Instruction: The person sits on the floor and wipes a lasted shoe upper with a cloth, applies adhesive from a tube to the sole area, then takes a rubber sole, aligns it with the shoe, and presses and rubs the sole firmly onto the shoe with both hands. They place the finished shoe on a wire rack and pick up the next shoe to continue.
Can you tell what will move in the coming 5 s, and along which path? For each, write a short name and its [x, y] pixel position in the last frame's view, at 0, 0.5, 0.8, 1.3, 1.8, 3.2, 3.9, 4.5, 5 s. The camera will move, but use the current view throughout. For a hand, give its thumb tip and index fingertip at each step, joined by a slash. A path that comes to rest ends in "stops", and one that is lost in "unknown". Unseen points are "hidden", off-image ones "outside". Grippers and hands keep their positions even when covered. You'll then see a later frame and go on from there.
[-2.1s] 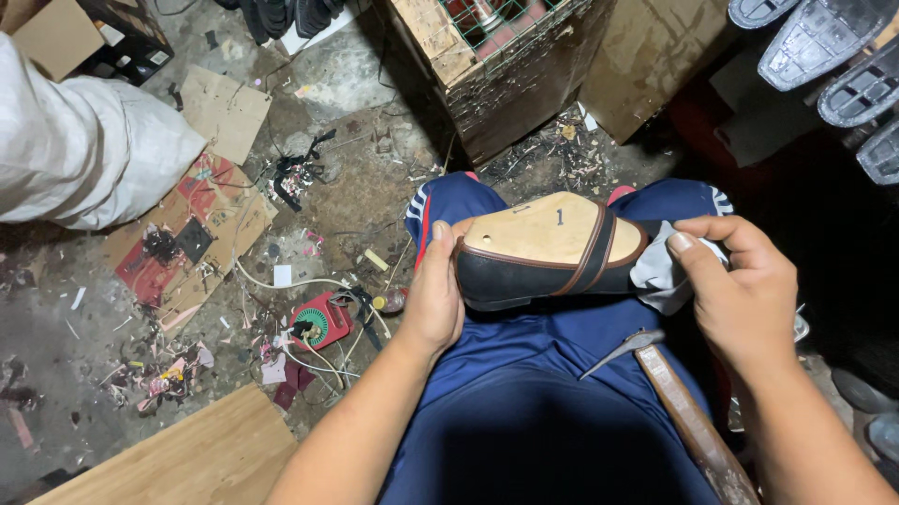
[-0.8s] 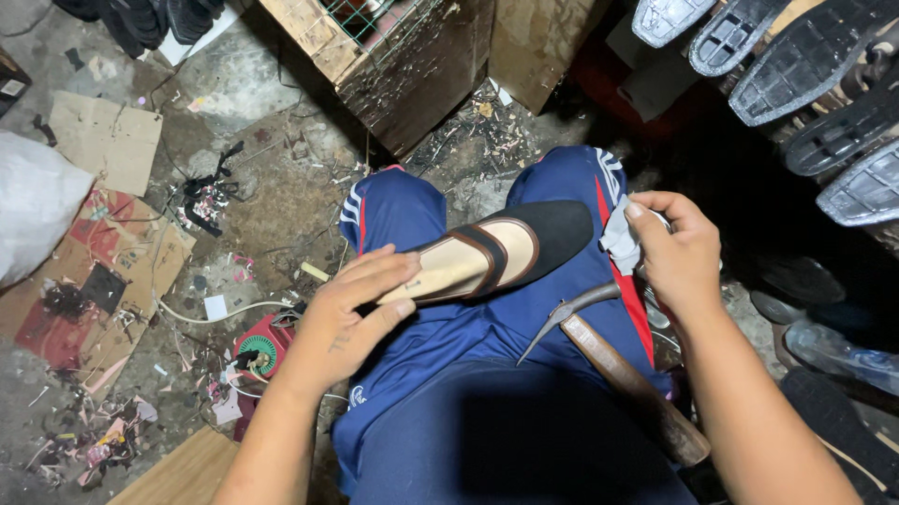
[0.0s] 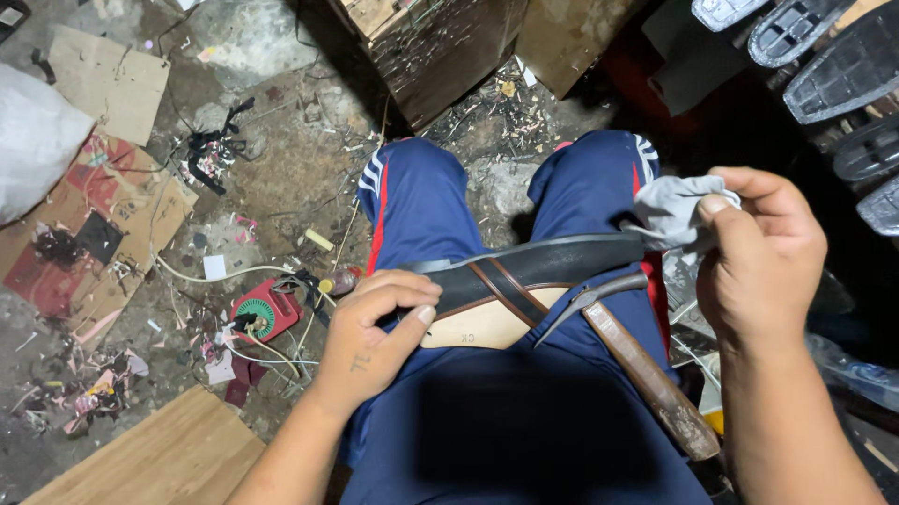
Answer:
black strap shoe on last, with sole attached: [506, 290] [510, 294] [499, 298] [512, 285] [555, 252] [533, 260] [522, 259] [514, 259] [513, 259]
small white cloth: [680, 210] [434, 303] [290, 262] [308, 256] [313, 233] [283, 288] [308, 287] [296, 268] [280, 272]
left hand: [427, 314]/[428, 305] [407, 295]/[408, 261] [238, 273]/[240, 255] [285, 283]/[289, 281] [326, 244]/[329, 245] [308, 314]/[280, 291] [319, 328]/[292, 302] [326, 322]/[305, 298] [316, 308]/[288, 282]
right hand: [712, 203]/[718, 180] [511, 338]/[494, 300] [557, 259]/[556, 234] [557, 237]/[560, 235] [563, 165]/[564, 187] [545, 186]/[556, 206] [535, 187]/[548, 204] [526, 186]/[541, 206] [529, 189]/[540, 203]

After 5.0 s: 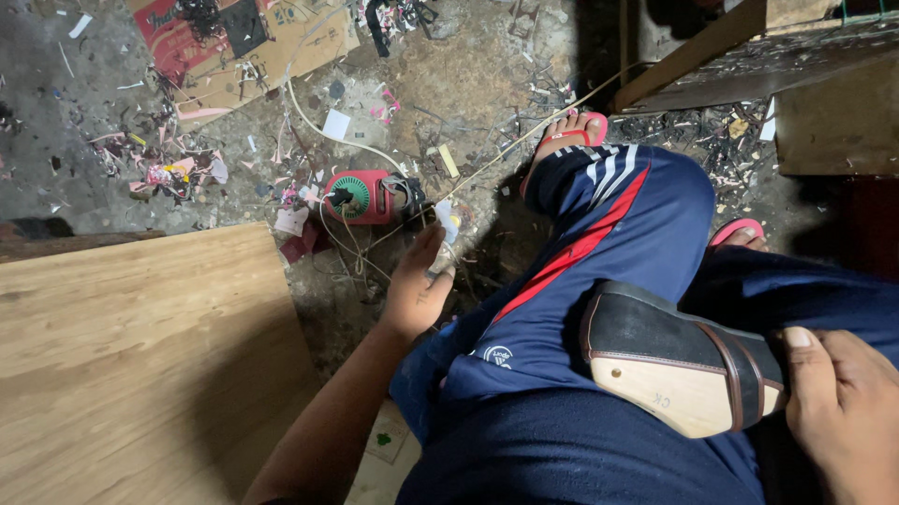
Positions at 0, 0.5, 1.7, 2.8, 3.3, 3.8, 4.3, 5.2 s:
black strap shoe on last, with sole attached: [688, 361] [687, 364] [670, 373] hidden hidden outside hidden hidden
small white cloth: [445, 222] [456, 217] hidden hidden hidden hidden hidden [607, 327]
black strap shoe on last, without sole: hidden hidden hidden hidden hidden hidden outside [858, 360]
left hand: [452, 272]/[442, 232] [462, 250]/[462, 217] [800, 460]/[770, 404] unknown
right hand: [802, 334]/[790, 348] [798, 331]/[789, 348] outside unknown

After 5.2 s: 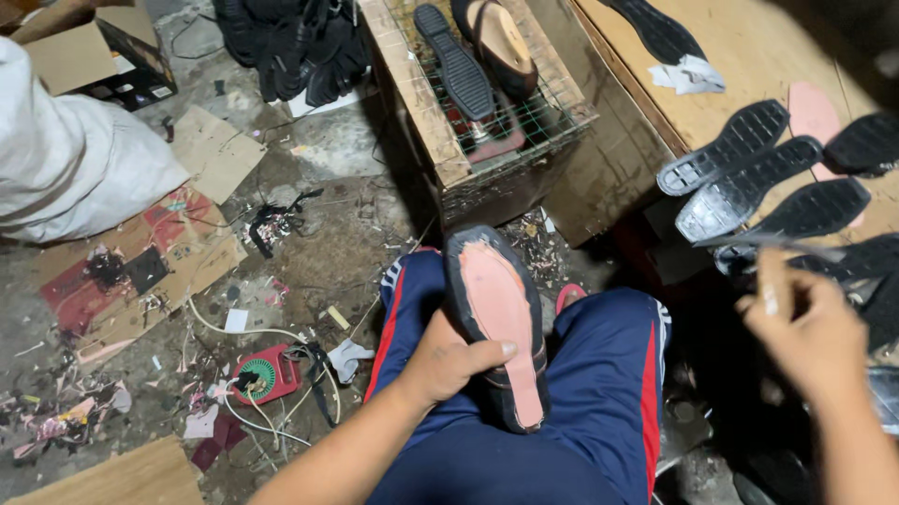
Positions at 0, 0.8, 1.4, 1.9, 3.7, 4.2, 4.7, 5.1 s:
wooden-handled hammer: [773, 295] [800, 230] stops
black strap shoe on last, without sole: [497, 325] [516, 274] [554, 250] [577, 145] [493, 34] stops
black strap shoe on last, without sole: [497, 42] [497, 42] [497, 29] [421, 27] [361, 72] [416, 52] [373, 138] [345, 148]
black ribbed rubber sole: hidden hidden hidden hidden hidden outside [435, 147] [419, 151]
left hand: [506, 349]/[514, 299] [559, 307]/[583, 293] [531, 31]/[477, 30] [396, 58]/[423, 37] [357, 92]/[392, 92] [404, 84]/[448, 81] [341, 177]/[396, 150] [313, 190]/[371, 158]
right hand: [745, 306]/[786, 288] [543, 370]/[533, 323] [559, 328]/[555, 286] [564, 226]/[587, 182] unknown

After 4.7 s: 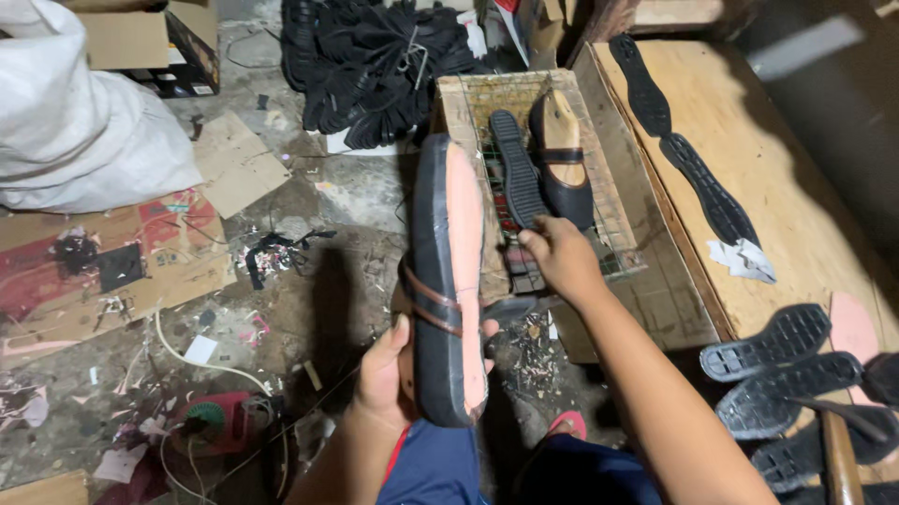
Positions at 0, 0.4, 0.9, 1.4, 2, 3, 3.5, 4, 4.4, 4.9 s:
black strap shoe on last, without sole: [442, 281] [412, 289] [418, 291] [361, 278] [444, 370] [438, 372] outside [470, 495] stops
black ribbed rubber sole: [518, 168] [517, 162] [516, 266] [516, 275] [515, 287] [552, 275] [560, 279] [541, 352] [554, 368] [592, 446]
black ribbed rubber sole: [506, 307] [488, 309] [484, 319] [512, 290] [513, 166] [511, 170] [515, 205] [515, 239] [527, 266] [509, 145]
left hand: [396, 317]/[457, 288] [363, 331]/[427, 290] [368, 341]/[446, 307] [317, 339]/[387, 279] [417, 394]/[464, 385] [408, 399]/[456, 392] [479, 494]/[470, 499] [511, 280]/[488, 264] [515, 246]/[522, 243] [510, 156]/[513, 143]
right hand: [527, 232]/[537, 217] [540, 222]/[542, 210] [533, 335]/[524, 326] [490, 374]/[487, 361] [527, 212]/[530, 198] [542, 246]/[529, 229] [569, 303]/[554, 270] [533, 391]/[538, 347] [560, 438]/[568, 385] [629, 458]/[592, 417]

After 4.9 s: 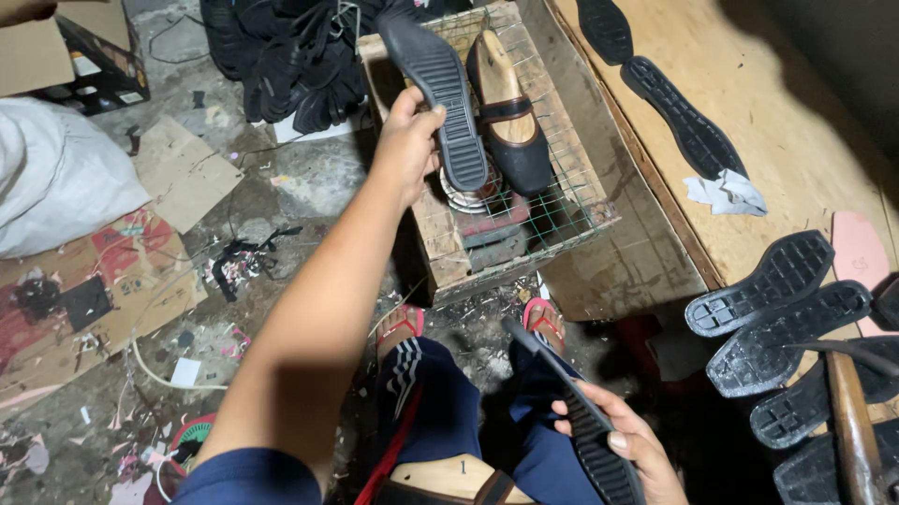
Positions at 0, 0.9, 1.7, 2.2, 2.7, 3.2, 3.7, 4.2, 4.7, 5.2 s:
black ribbed rubber sole: [583, 418] [554, 333] [402, 273] hidden hidden hidden hidden hidden [375, 183] hidden
black ribbed rubber sole: [438, 101] [449, 136] stops
left hand: [442, 114]/[444, 98] [541, 329]/[550, 313] [431, 214]/[418, 197] [460, 211]/[451, 178] [461, 208]/[453, 173] [459, 203]/[456, 177] [448, 189]/[447, 171] [392, 179]/[388, 162] [397, 178]/[422, 187] [402, 184]/[426, 185]
right hand: [617, 433]/[578, 389] [562, 421]/[550, 342] [554, 393]/[567, 374] stops

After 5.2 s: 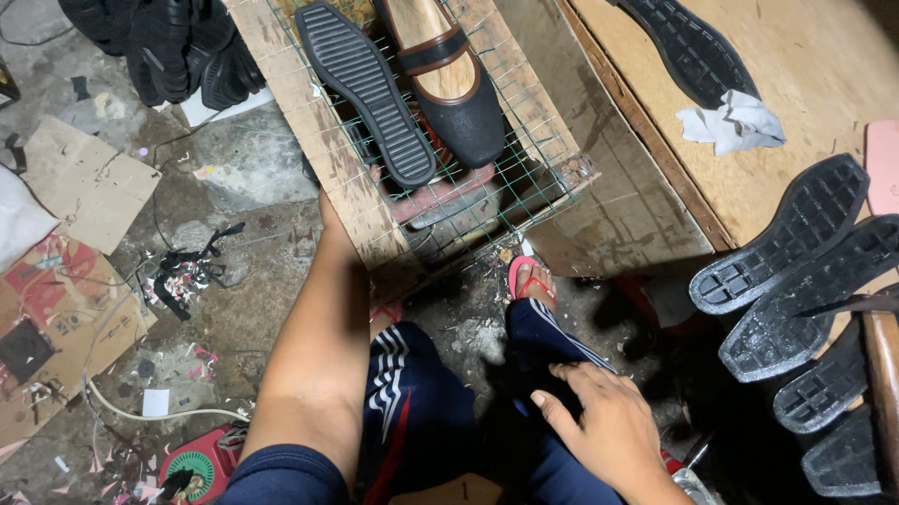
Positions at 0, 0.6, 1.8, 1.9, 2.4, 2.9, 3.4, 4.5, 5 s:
black strap shoe on last, without sole: [440, 65] [440, 65] [440, 65] [440, 65] [440, 65] [440, 65] [440, 65] [438, 25] [405, 37]
black strap shoe on last, without sole: [452, 490] [452, 490] outside [471, 493] [448, 443] [424, 444] [528, 367] [538, 356] [529, 371]
left hand: [335, 158]/[364, 155] [349, 157]/[365, 155] outside outside outside/[463, 483] [346, 459]/[420, 414] [462, 353]/[498, 327] [469, 361]/[494, 318] [477, 362]/[499, 317]
right hand: [541, 398]/[555, 367] [540, 398]/[556, 366] outside outside outside outside [459, 141]/[505, 69] [428, 67]/outside unknown

